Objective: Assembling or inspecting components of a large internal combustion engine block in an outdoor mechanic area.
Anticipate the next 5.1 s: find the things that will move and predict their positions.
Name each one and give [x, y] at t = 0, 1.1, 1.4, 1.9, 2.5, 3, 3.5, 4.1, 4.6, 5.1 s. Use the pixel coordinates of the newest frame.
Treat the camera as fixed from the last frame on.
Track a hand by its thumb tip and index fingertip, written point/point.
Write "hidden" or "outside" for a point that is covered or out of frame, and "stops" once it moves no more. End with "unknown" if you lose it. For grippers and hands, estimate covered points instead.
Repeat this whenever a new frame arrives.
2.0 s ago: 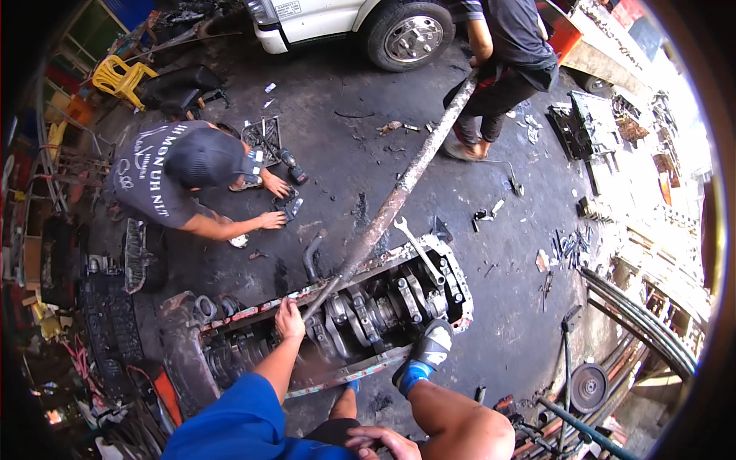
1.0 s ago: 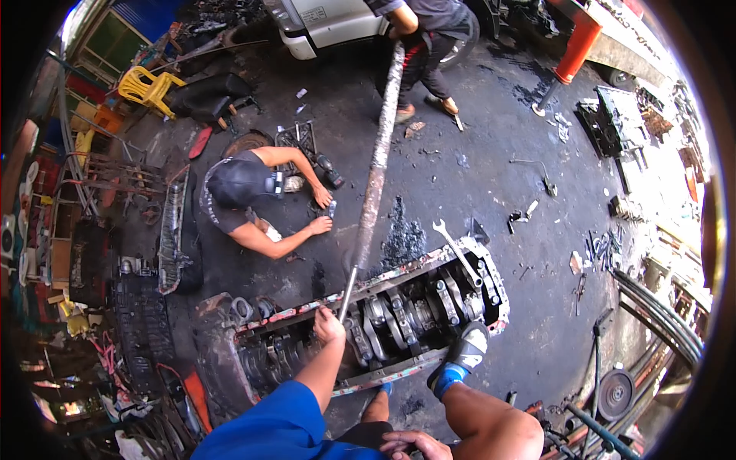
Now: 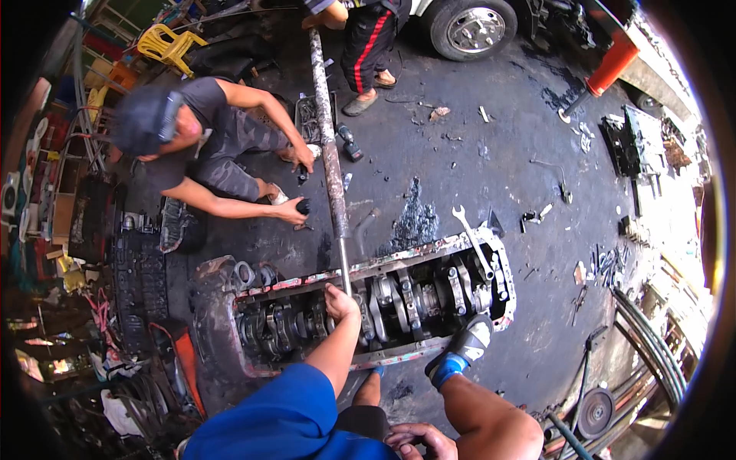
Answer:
long silver breaker bar: [345, 264] [352, 271] [337, 329] [333, 380] [337, 393] [350, 385] [429, 376] [450, 366] [434, 365] [430, 360]
long rusty paint-flecked pipe: [327, 132] [327, 132] [305, 210] [311, 225] [360, 182] [390, 154] [435, 155] [444, 202] stops
left hand: [328, 282]/[333, 285] [358, 300]/[358, 307] [342, 355]/[341, 364] [331, 415]/[329, 415] outside [262, 447]/[255, 439] [313, 388]/[309, 377] [340, 341]/[340, 328] [350, 332]/[353, 323] [347, 319]/[350, 311]
right hand: [400, 445]/[396, 427] [393, 458]/[389, 447] outside/[363, 452] [318, 325]/[334, 315] [359, 252]/[373, 253] [395, 245]/[415, 237] [442, 261]/[450, 268] [474, 381]/[481, 373] [475, 387]/[482, 385] [473, 389]/[478, 385]

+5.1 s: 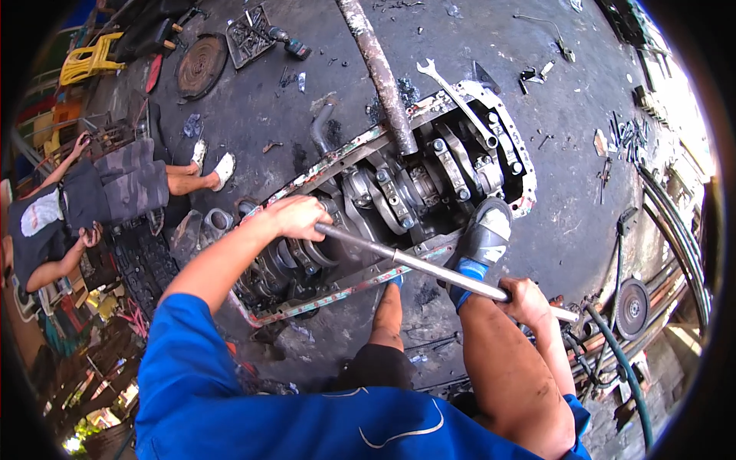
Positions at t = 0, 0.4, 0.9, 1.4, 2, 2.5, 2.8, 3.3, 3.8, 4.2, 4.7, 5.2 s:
long silver breaker bar: [435, 270] [437, 276] [481, 190] [474, 226] [482, 192] [475, 172] [456, 139] [349, 74] [286, 83] [267, 85] [268, 124] [428, 340]
left hand: [318, 239]/[321, 227] [322, 241]/[325, 230] [320, 226]/[316, 218] [325, 229]/[320, 215] [325, 223]/[322, 211] [325, 225]/[316, 221] [327, 219]/[319, 222] [322, 198]/[321, 206] [319, 188]/[322, 195] [319, 183]/[322, 190] [276, 297]/[275, 299] [319, 328]/[317, 316]
right hand: [498, 302]/[504, 295] [509, 313]/[517, 306] [531, 185]/[532, 178] [516, 230]/[519, 226] [530, 191]/[531, 187] [531, 160]/[533, 147] [518, 153]/[524, 126] [503, 184]/[510, 169] [462, 226]/[458, 205] [393, 208]/[391, 193] [336, 176]/[357, 138] [514, 326]/[505, 336]

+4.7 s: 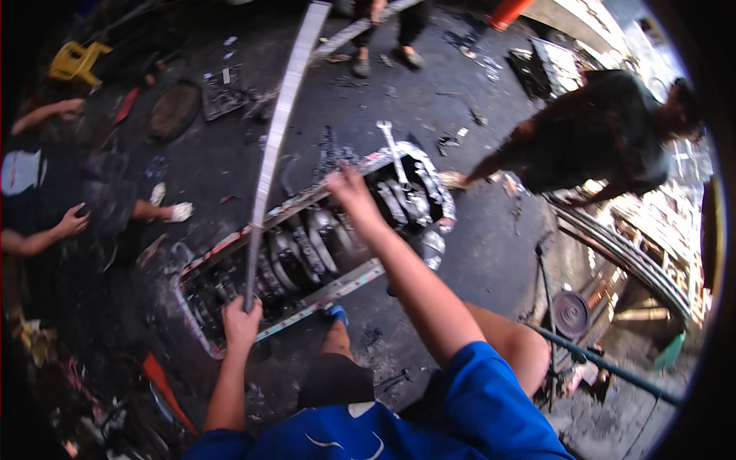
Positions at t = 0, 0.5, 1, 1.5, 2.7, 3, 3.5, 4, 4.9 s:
long silver breaker bar: [271, 155] [389, 337] [388, 344] [388, 345] [384, 352] [385, 351] [387, 350] [377, 355] [421, 260]
left hand: [258, 300]/[255, 304] [292, 336]/[289, 326] [311, 301]/[310, 291] [310, 303]/[308, 293] [309, 305]/[308, 293] [307, 306]/[307, 293] [299, 287]/[306, 285] [301, 292]/[306, 290] [319, 296]/[314, 288]
right hand: [335, 178]/[338, 167] [458, 321]/[452, 329] [437, 365]/[431, 367] [438, 362]/[435, 368] [450, 375]/[448, 380] [450, 373]/[450, 379] [453, 373]/[449, 381] [447, 383]/[444, 389] [487, 222]/[485, 231]

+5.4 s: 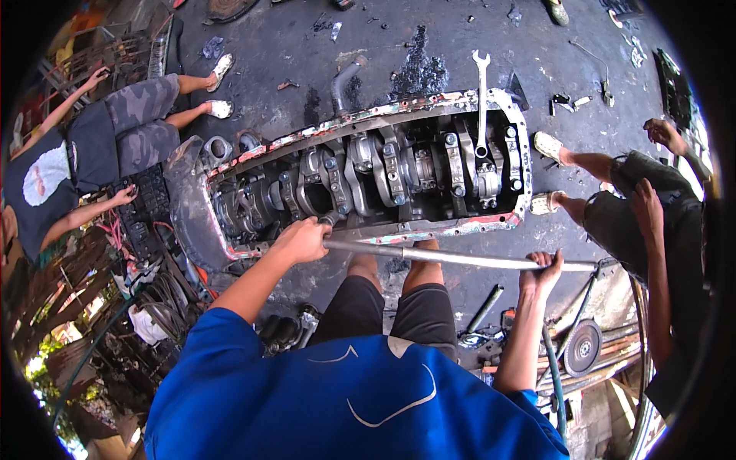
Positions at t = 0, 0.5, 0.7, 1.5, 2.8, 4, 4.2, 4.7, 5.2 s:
long silver breaker bar: [458, 259] [457, 145] [440, 122] [466, 154] [471, 149] [475, 155] [486, 162] [470, 154] [469, 148]
left hand: [325, 250]/[327, 233] [341, 229]/[336, 217] [336, 213]/[331, 203] [354, 222]/[346, 209] [356, 221]/[349, 207] [368, 217]/[362, 201] [367, 220]/[359, 202] [361, 219]/[353, 205] [353, 222]/[346, 209]
right hand: [562, 246]/[554, 258] [536, 77]/[533, 82] [498, 59]/[499, 67] [527, 100]/[523, 108] [517, 103]/[513, 113] [538, 112]/[529, 119] [530, 113]/[522, 116] [529, 102]/[520, 115] [496, 121]/[495, 125]

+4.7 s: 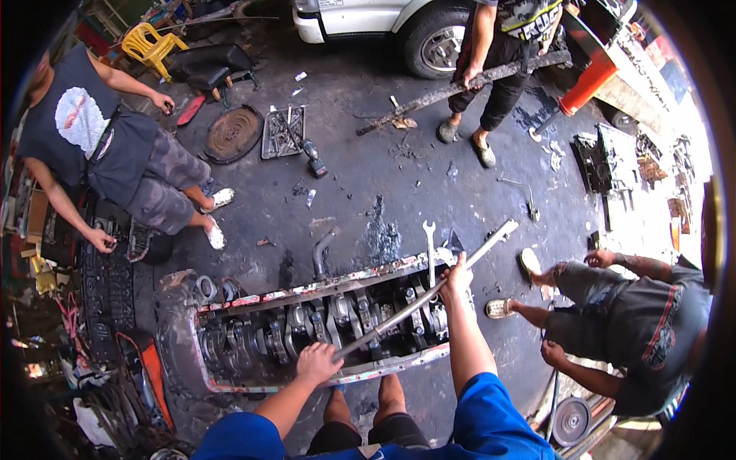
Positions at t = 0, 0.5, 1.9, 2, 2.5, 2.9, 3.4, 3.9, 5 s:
long silver breaker bar: [423, 299] [422, 295] [418, 296] [421, 292] [423, 288] [417, 285] [419, 284] [418, 283] [413, 325]
left hand: [342, 359]/[333, 349] [335, 362]/[327, 352] [334, 360]/[325, 353] [334, 359]/[326, 352] [337, 358]/[329, 350] [335, 355]/[326, 348] [344, 347]/[336, 339] [340, 348]/[332, 342] [323, 379]/[317, 366]
right hand: [464, 249]/[457, 261] [441, 270]/[440, 273] [438, 262]/[433, 270] [439, 263]/[434, 271] [414, 288]/[412, 287] [368, 376]/[370, 372] outside/[388, 450] outside [461, 300]/[456, 306]

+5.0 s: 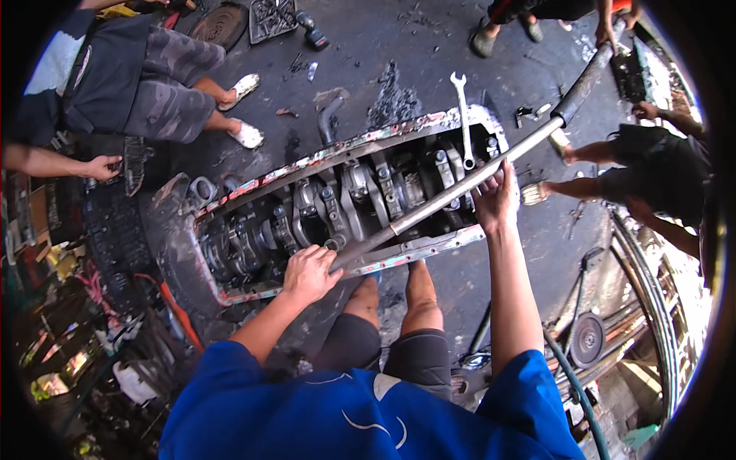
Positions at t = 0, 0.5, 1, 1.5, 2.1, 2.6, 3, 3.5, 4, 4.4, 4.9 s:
long silver breaker bar: [449, 194] [463, 248] [442, 311] [398, 330] [373, 337] [392, 346] [428, 322] [458, 293] [460, 293] [459, 289] [454, 297]
left hand: [340, 271]/[332, 256] [327, 307]/[320, 295] [338, 272]/[329, 244] [307, 268]/[304, 244] [312, 262]/[328, 226] [307, 254]/[324, 239] [319, 253]/[328, 238] [334, 258]/[337, 237] [339, 258]/[338, 241] stops
right hand: [506, 165]/[499, 173] [510, 205]/[506, 227] [505, 317]/[500, 331] [448, 350]/[441, 360] [404, 367]/[396, 370] [428, 369]/[420, 371] [470, 334]/[460, 338] [496, 292]/[486, 300] [499, 291]/[487, 298] [493, 285]/[483, 294] [495, 298]/[484, 305]

